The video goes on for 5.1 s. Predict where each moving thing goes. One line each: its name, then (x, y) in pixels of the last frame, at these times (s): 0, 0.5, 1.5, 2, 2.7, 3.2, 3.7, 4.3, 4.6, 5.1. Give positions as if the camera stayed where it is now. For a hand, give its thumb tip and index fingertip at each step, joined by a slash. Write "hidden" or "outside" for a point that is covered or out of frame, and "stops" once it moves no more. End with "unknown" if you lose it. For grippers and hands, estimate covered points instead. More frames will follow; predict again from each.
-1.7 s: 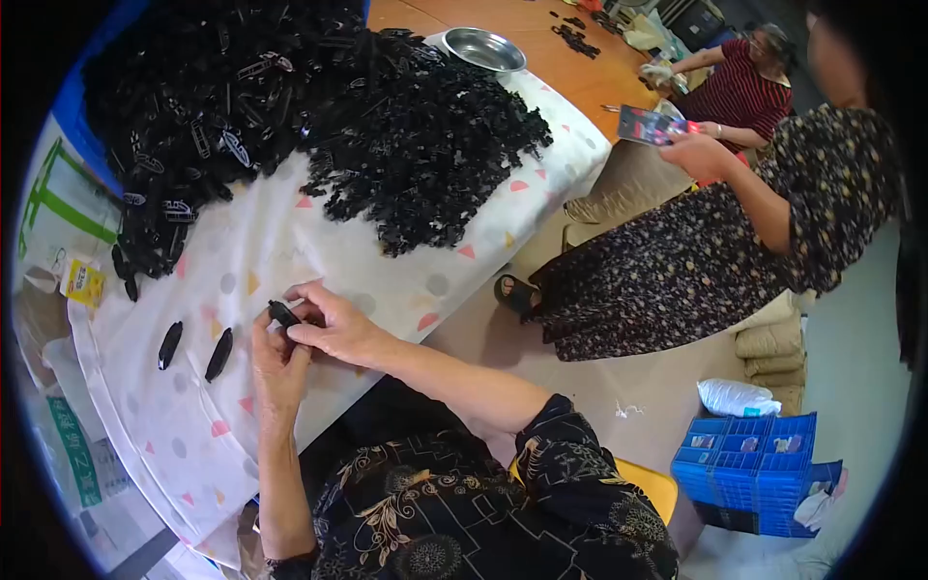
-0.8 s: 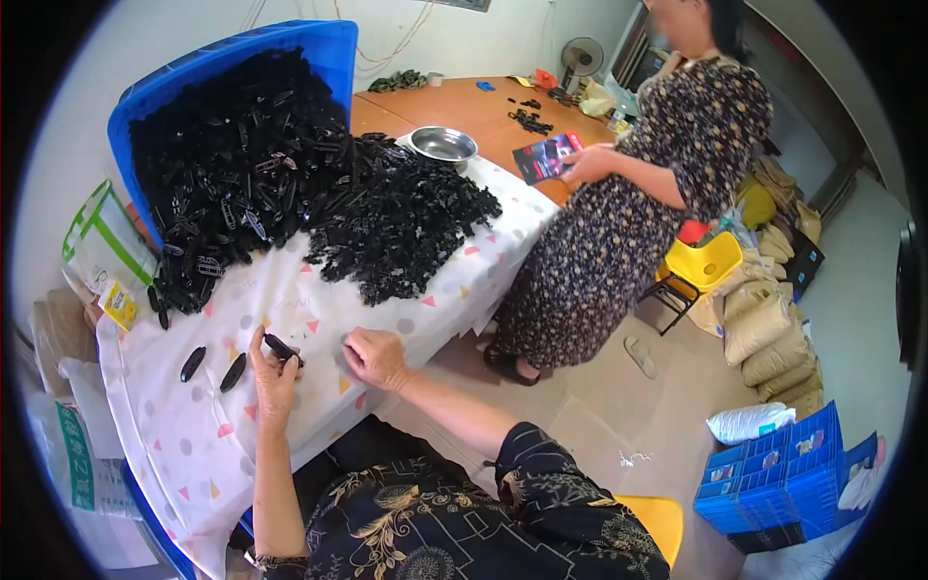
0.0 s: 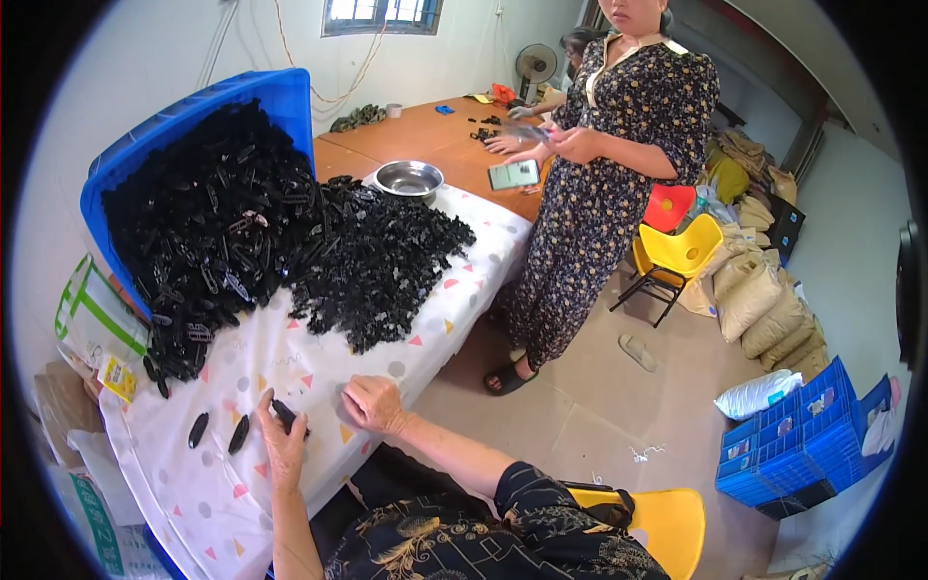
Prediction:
black oval plastic clip: (287, 418) (293, 417) hidden hidden (180, 468) stops
black oval plastic clip: (199, 429) (199, 429) (176, 449) hidden hidden (192, 482) stops
black oval plastic clip: hidden hidden hidden hidden (213, 362) (283, 400) (305, 402) (320, 403) (321, 410) (344, 437)
small black plastic insert: hidden hidden hidden hidden hidden hidden (315, 388) (328, 399) (330, 400) hidden
left hand: (301, 419)/(273, 392) (305, 423)/(290, 400) (212, 438)/(207, 428) (192, 402)/(187, 394) (205, 376)/(199, 367) (288, 409)/(279, 391) (306, 409)/(304, 387) (319, 412)/(319, 389) (321, 416)/(334, 396) (342, 429)/(360, 414)
right hand: (347, 396)/(354, 395) (350, 395)/(357, 394) (332, 344)/(327, 334) (321, 315)/(314, 309) (327, 311)/(323, 307) (326, 324)/(321, 317) (331, 388)/(326, 385) (343, 397)/(331, 397) (345, 391)/(333, 390) (354, 419)/(345, 416)

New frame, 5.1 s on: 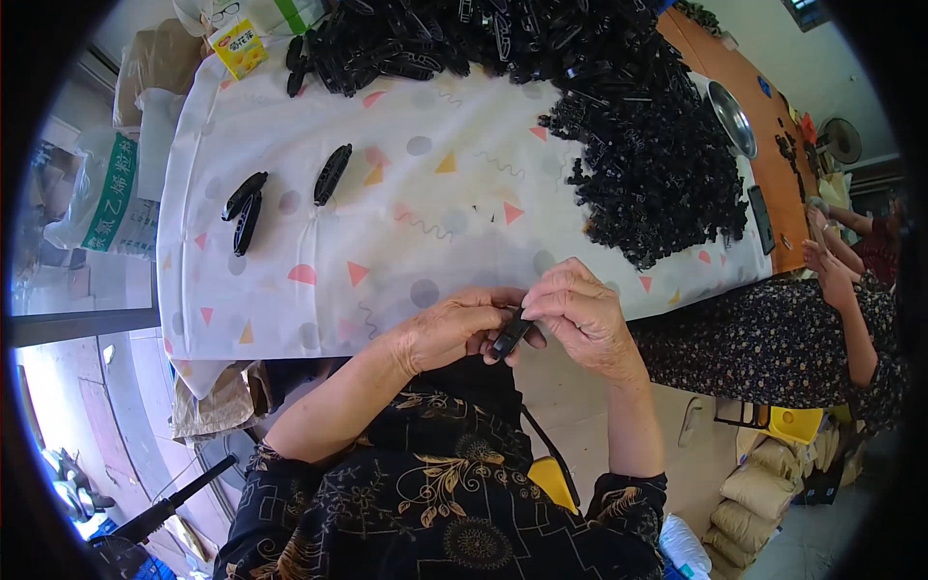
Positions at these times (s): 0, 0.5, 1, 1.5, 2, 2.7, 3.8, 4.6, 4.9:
black oval plastic clip: (510, 333) (515, 332) (518, 287) (510, 264) (375, 162) stops
black oval plastic clip: hidden hidden hidden hidden hidden hidden (495, 207) (511, 261) (514, 242)
small black plastic insert: hidden hidden hidden hidden hidden (587, 168) (518, 218) hidden hidden
left hand: (509, 313)/(537, 308) (526, 337)/(541, 307) (513, 324)/(516, 250) (502, 298)/(517, 235) (403, 98)/(421, 82) (377, 84)/(396, 71) (487, 216)/(505, 196) (505, 262)/(524, 247) (508, 274)/(516, 228)
right hand: (535, 317)/(533, 311) (541, 314)/(536, 309) (512, 307)/(515, 262) (505, 282)/(506, 247) (591, 181)/(590, 166) (592, 172)/(594, 161) (528, 226)/(528, 224) (538, 268)/(529, 257) (520, 254)/(525, 213)

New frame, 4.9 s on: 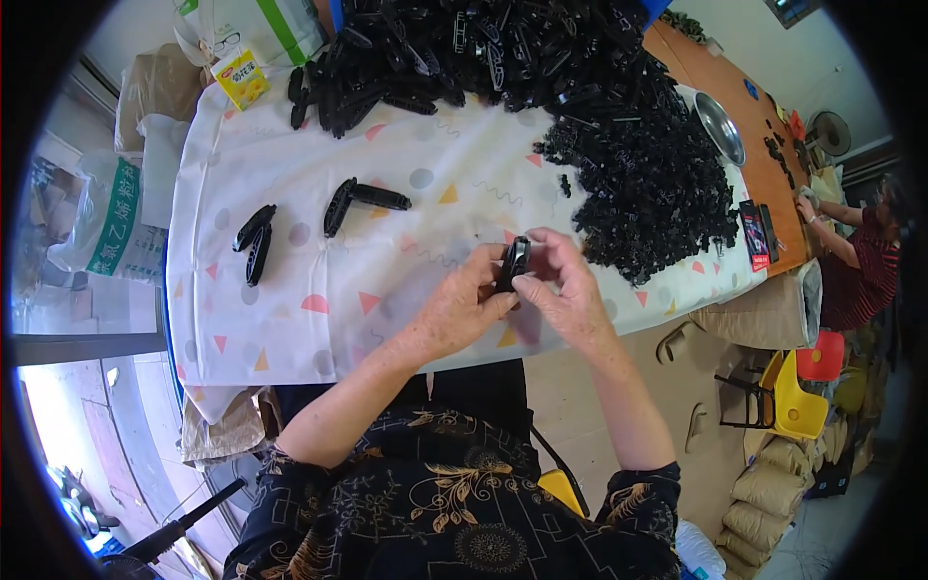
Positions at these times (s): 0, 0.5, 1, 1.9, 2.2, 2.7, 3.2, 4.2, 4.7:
black oval plastic clip: (513, 268) (511, 254) (391, 219) stops
black oval plastic clip: hidden hidden hidden (479, 226) (474, 242) (350, 260) (304, 265) (310, 257) (335, 257)
small black plastic insert: hidden hidden hidden (522, 238) (507, 239) (370, 274) (325, 279) (332, 283) (380, 264)
left hand: (508, 297)/(514, 254) (508, 282)/(515, 223) (391, 130)/(396, 118) (469, 225)/(466, 214) (455, 243)/(457, 232) (348, 272)/(347, 259) (299, 278)/(299, 256) (308, 269)/(307, 245) (321, 277)/(323, 256)
right hand: (519, 279)/(522, 239) (513, 266)/(512, 242) (568, 201)/(573, 189) (534, 245)/(537, 231) (504, 249)/(511, 239) (381, 270)/(383, 265) (327, 271)/(324, 268) (332, 274)/(331, 274) (379, 257)/(376, 251)

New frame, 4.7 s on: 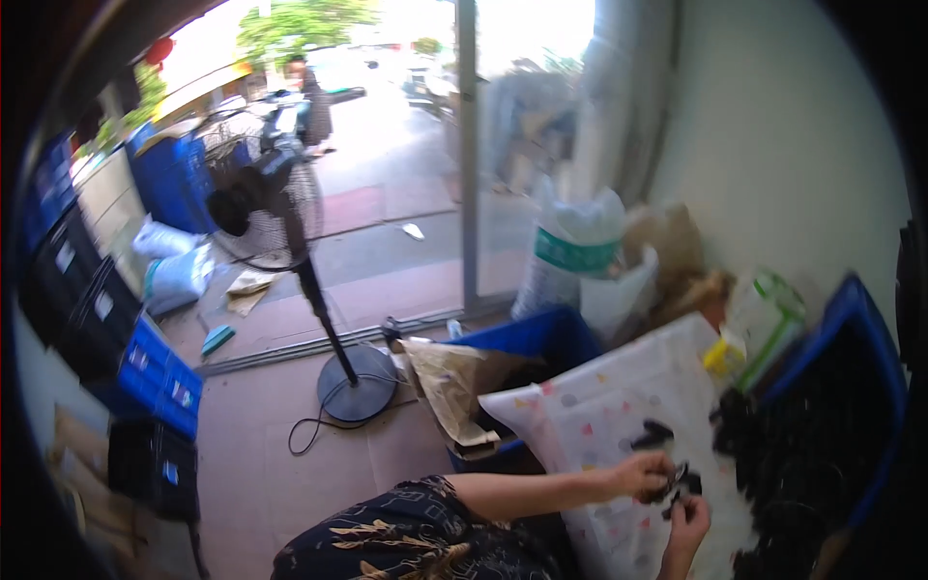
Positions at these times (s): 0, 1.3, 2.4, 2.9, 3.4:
black oval plastic clip: (673, 483) (661, 556) (659, 560) (667, 560) hidden
small black plastic insert: (673, 507) (670, 560) hidden hidden hidden
left hand: (666, 483)/(672, 477) (665, 544)/(670, 545) (648, 572)/(675, 545) (660, 564)/(694, 548) (681, 494)/(696, 492)
right hand: (677, 505)/(680, 502) (670, 567)/(674, 567) (659, 562)/(672, 549) (674, 563)/(690, 556) outside

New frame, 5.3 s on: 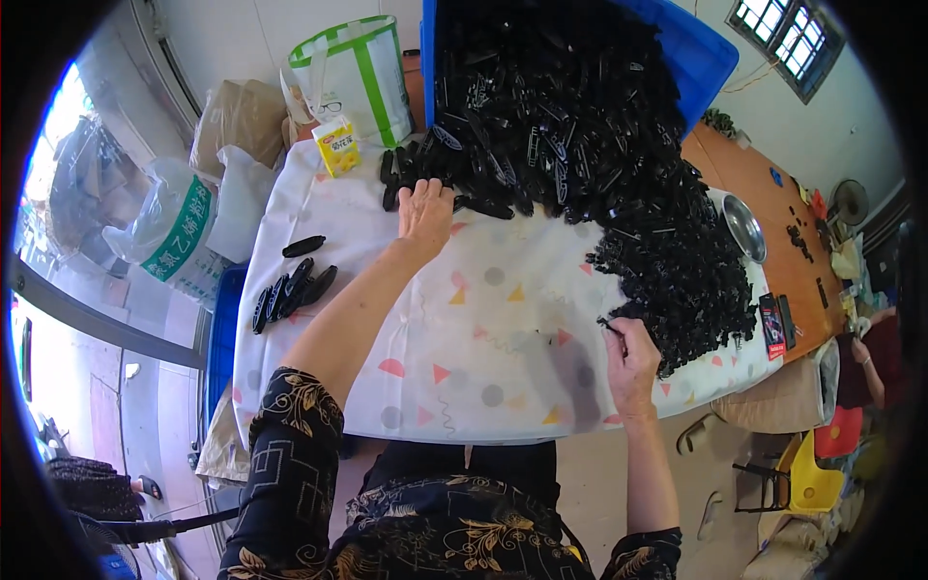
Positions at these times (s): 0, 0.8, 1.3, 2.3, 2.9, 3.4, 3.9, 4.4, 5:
black oval plastic clip: hidden (554, 358) (569, 361) (563, 375) (559, 361) (520, 310) (483, 266) (478, 305) (471, 359)
black oval plastic clip: (489, 207) (489, 207) (489, 207) (489, 207) (489, 207) (498, 208) (505, 258) (500, 316) (502, 325)
small black plastic insert: (608, 323) (585, 367) (580, 371) hidden hidden hidden hidden hidden hidden
small black plastic insert: hidden hidden hidden hidden hidden hidden (573, 354) (552, 355) (569, 356)
left hand: (450, 217)/(450, 202) (566, 388)/(561, 350) (563, 379)/(572, 353) (559, 401)/(563, 354) (551, 385)/(573, 340) (493, 224)/(498, 216) (501, 273)/(500, 253) (486, 327)/(496, 312) (420, 323)/(408, 291)
right hand: (614, 333)/(619, 327) (585, 383)/(593, 381) (577, 381)/(588, 382) (566, 387)/(576, 360) (555, 376)/(562, 351) (611, 343)/(619, 335) (581, 365)/(587, 361) (561, 362)/(565, 358) (584, 359)/(589, 354)

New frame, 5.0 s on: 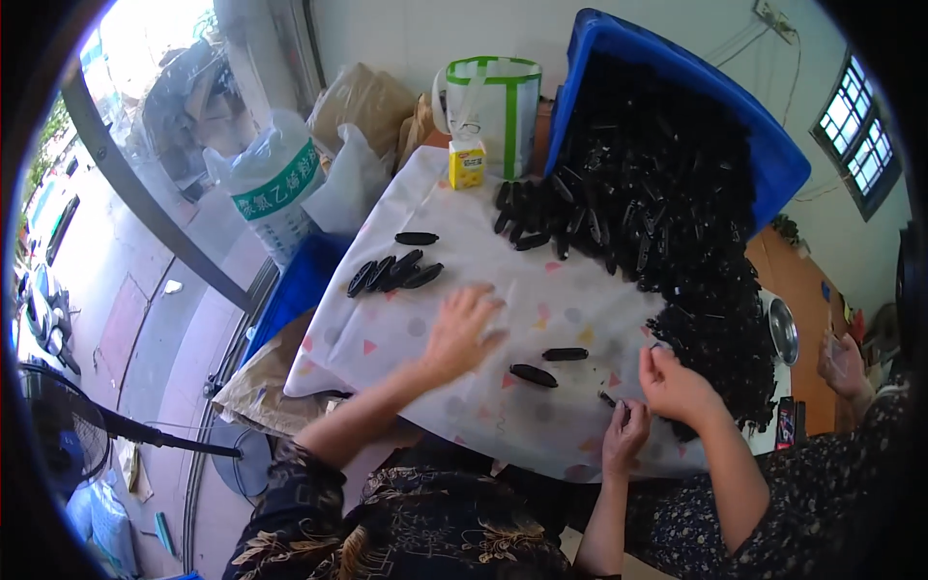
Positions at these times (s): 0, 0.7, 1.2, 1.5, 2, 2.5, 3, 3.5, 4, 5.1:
small black plastic insert: (608, 399) (608, 398) (609, 397) (611, 399) (603, 407) (606, 408) (605, 413) (604, 418) (605, 437) (591, 240)
white and green tote bag: (490, 116) (490, 116) (490, 116) (490, 116) (490, 113) (483, 114) (490, 127) (477, 128) (477, 131) (493, 134)
left hand: (501, 332)/(502, 302) (447, 232)/(447, 229) (443, 278)/(446, 274) (455, 274)/(459, 269) (482, 74)/(477, 75) (481, 142)/(482, 128) (481, 128)/(484, 135) (544, 168)/(542, 170) (549, 169)/(547, 171) (483, 136)/(486, 134)
right hand: (620, 404)/(624, 401) (607, 397)/(612, 397) (607, 402)/(613, 415) (614, 405)/(618, 420) (612, 417)/(614, 429) (618, 413)/(617, 415) (619, 420)/(620, 424) (616, 416)/(616, 425) (796, 331)/(786, 322) (516, 147)/(510, 119)

